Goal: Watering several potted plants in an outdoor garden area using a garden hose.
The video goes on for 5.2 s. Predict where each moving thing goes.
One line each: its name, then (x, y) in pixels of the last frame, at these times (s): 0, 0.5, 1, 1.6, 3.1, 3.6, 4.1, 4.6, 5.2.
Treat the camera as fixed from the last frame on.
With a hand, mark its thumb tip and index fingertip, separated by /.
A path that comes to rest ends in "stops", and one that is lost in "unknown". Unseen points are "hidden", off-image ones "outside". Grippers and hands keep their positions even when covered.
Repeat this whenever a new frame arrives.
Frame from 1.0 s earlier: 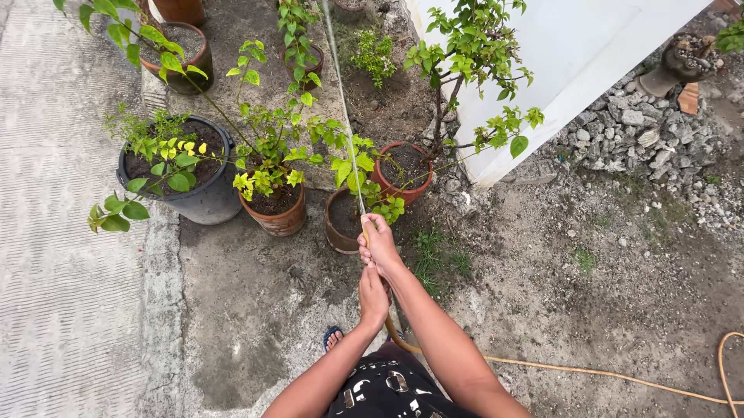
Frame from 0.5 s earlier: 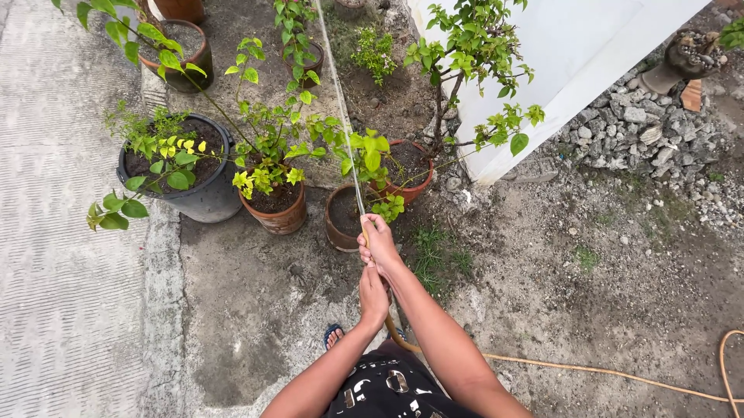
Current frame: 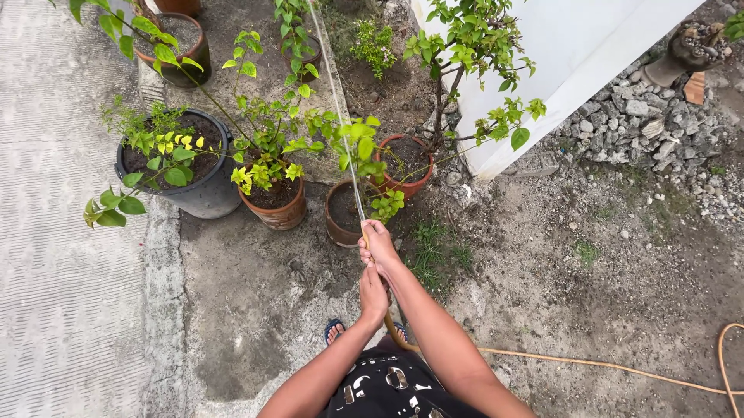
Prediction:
yellow garden hose: (392, 330) (391, 332) (393, 335) (397, 338) (541, 366) (574, 339) (597, 256) (599, 207) (648, 168)
left hand: (366, 260)/(377, 271) (375, 269)/(385, 284) (380, 272)/(391, 287) (376, 272)/(387, 286) (534, 379)/(525, 379) (575, 349)/(569, 365) (600, 257)/(596, 271) (605, 209)/(603, 221) (652, 169)/(653, 180)
right hand: (364, 223)/(362, 222) (379, 240)/(378, 238) (384, 243)/(382, 242) (377, 241)/(376, 240) (571, 327)/(574, 328) (598, 301)/(593, 302) (613, 228)/(607, 229) (608, 182)/(604, 183) (650, 145)/(646, 146)

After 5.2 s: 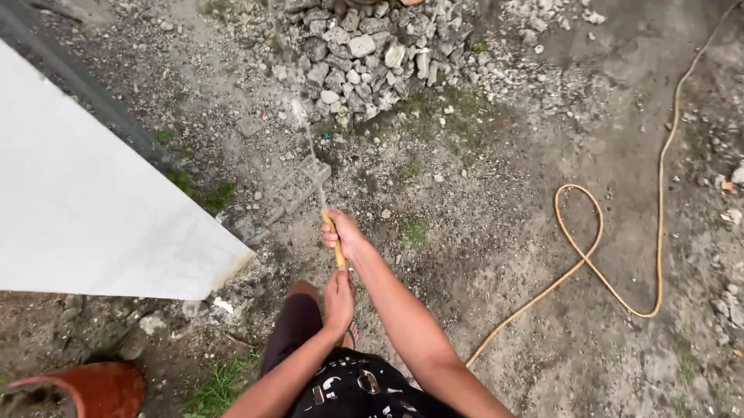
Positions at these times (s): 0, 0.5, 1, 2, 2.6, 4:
yellow garden hose: (339, 257) (320, 183) (250, 108) outside outside outside
left hand: (338, 268)/(350, 282) (321, 188)/(330, 201) (247, 109)/(258, 119) outside outside outside
right hand: (327, 210)/(325, 211) (308, 150)/(307, 151) (245, 86)/(246, 85) outside outside outside

